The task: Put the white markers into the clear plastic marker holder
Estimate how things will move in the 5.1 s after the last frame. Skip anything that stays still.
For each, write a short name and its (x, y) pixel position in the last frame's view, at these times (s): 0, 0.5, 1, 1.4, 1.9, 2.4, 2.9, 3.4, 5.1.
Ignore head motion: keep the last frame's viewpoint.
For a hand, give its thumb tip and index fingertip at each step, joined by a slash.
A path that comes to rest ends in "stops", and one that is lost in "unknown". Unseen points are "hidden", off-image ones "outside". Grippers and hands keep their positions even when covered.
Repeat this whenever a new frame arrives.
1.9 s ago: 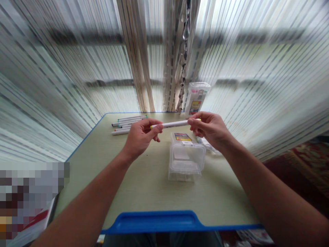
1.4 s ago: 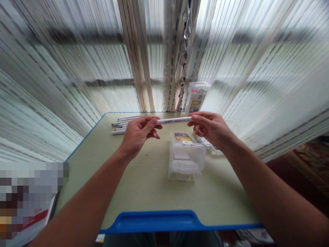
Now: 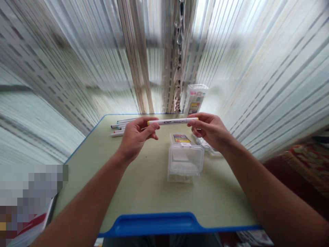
white marker with yellow ends: (173, 121) (170, 121) (174, 120) (183, 126) (177, 123) (179, 120) (175, 130) (173, 137) (180, 120)
left hand: (161, 125)/(159, 121) (161, 121)/(159, 118) (174, 122)/(171, 113) (186, 135)/(186, 122) (175, 127)/(173, 117) (164, 128)/(161, 119) (166, 132)/(169, 126) (167, 134)/(171, 128) (160, 126)/(163, 124)
right hand: (189, 122)/(189, 119) (183, 126)/(183, 123) (180, 129)/(180, 125) (180, 129)/(177, 125) (182, 128)/(179, 124) (189, 122)/(189, 116) (177, 140)/(178, 129) (167, 150)/(182, 148) (201, 113)/(203, 111)

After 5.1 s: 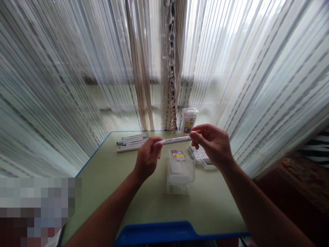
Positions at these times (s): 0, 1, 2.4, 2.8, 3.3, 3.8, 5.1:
white marker with yellow ends: (176, 140) (212, 202) (174, 169) (174, 169) (172, 169) stops
white marker with teal end: (131, 149) (131, 149) (131, 149) (131, 149) (131, 149) (131, 149) (157, 145)
left hand: (161, 144)/(163, 142) (162, 147)/(171, 150) (166, 151)/(176, 155) (167, 151)/(176, 154) (167, 150)/(176, 154) (164, 147)/(171, 150) (161, 147)/(163, 144)
right hand: (189, 136)/(192, 133) (236, 225)/(227, 217) (181, 186)/(179, 174) (176, 179)/(172, 171) (175, 179)/(173, 169) (197, 179)/(193, 173) (185, 137)/(183, 138)

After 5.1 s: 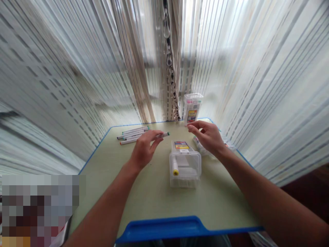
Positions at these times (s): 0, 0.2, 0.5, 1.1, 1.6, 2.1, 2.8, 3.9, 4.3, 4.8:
white marker with teal end: (158, 137) (166, 137) (176, 137) (174, 130) (174, 130) (175, 131) (175, 130) (174, 136) stops
left hand: (162, 140)/(164, 136) (170, 140)/(173, 134) (175, 142)/(177, 133) (164, 136)/(163, 131) (165, 136)/(163, 131) (159, 134)/(162, 128) (160, 134)/(162, 129) (166, 137)/(164, 136) (159, 134)/(163, 131) (168, 139)/(165, 133)
right hand: (188, 127)/(187, 128) (183, 132)/(180, 128) (181, 137)/(179, 133) (190, 127)/(189, 124) (190, 127)/(190, 125) (191, 128)/(191, 124) (192, 128)/(191, 124) (186, 133)/(187, 133) (192, 128)/(188, 128) (187, 134)/(187, 130)

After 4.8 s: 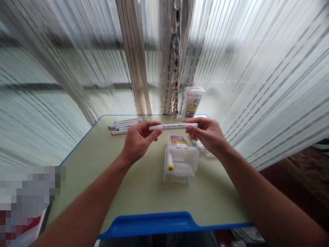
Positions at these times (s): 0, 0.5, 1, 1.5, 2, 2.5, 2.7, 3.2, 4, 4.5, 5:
left hand: (164, 132)/(162, 125) (159, 125)/(160, 121) (162, 127)/(161, 125) (160, 126)/(161, 125) (160, 126)/(160, 124) (161, 129)/(161, 128) (157, 126)/(159, 124) (162, 129)/(161, 129) (157, 127)/(160, 124) (165, 131)/(161, 130) (156, 126)/(159, 125)
right hand: (185, 128)/(185, 123) (190, 123)/(187, 120) (189, 124)/(187, 122) (188, 124)/(187, 125) (190, 125)/(186, 123) (187, 126)/(186, 127) (190, 123)/(185, 123) (186, 127)/(185, 126) (194, 126)/(186, 122) (186, 128)/(185, 126) (191, 123)/(185, 122)

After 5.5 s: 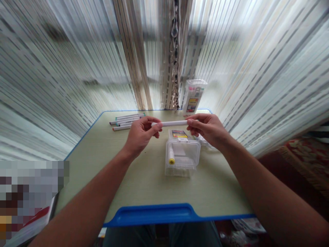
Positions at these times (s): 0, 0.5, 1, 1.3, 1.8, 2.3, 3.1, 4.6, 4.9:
white marker with teal end: (174, 123) (175, 121) (175, 123) (175, 122) (174, 119) (174, 118) (201, 113) (168, 122) (169, 125)
left hand: (165, 125)/(161, 124) (162, 123)/(162, 120) (165, 125)/(163, 124) (165, 124)/(163, 123) (160, 118)/(160, 117) (167, 115)/(160, 110) (205, 116)/(207, 111) (165, 123)/(168, 119) (163, 126)/(170, 119)
right hand: (186, 122)/(185, 121) (191, 118)/(187, 118) (187, 122)/(187, 122) (188, 120)/(186, 121) (191, 118)/(185, 118) (185, 126)/(183, 122) (191, 117)/(189, 112) (166, 129)/(167, 121) (167, 132)/(171, 125)

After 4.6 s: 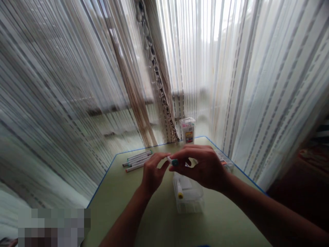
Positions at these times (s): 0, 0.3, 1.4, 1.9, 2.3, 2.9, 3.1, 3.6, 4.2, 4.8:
white marker with teal end: (172, 161) (173, 162) (197, 174) (201, 182) (206, 201) (197, 206) (189, 196) (185, 189) (183, 186) (184, 185)
left hand: (170, 160)/(172, 156) (170, 163)/(174, 156) (174, 169)/(175, 164) (178, 171)/(180, 161) (163, 167)/(167, 155) (170, 166)/(179, 163) (171, 167)/(180, 165) (173, 167)/(182, 165) (174, 168)/(183, 170) (174, 168)/(183, 170)
right hand: (170, 169)/(170, 163) (171, 170)/(173, 165) (218, 187)/(214, 181) (229, 200)/(220, 194) (243, 228)/(227, 218) (224, 236)/(205, 227) (205, 212)/(192, 213) (194, 200)/(185, 193) (195, 201)/(183, 186) (190, 195)/(185, 187)

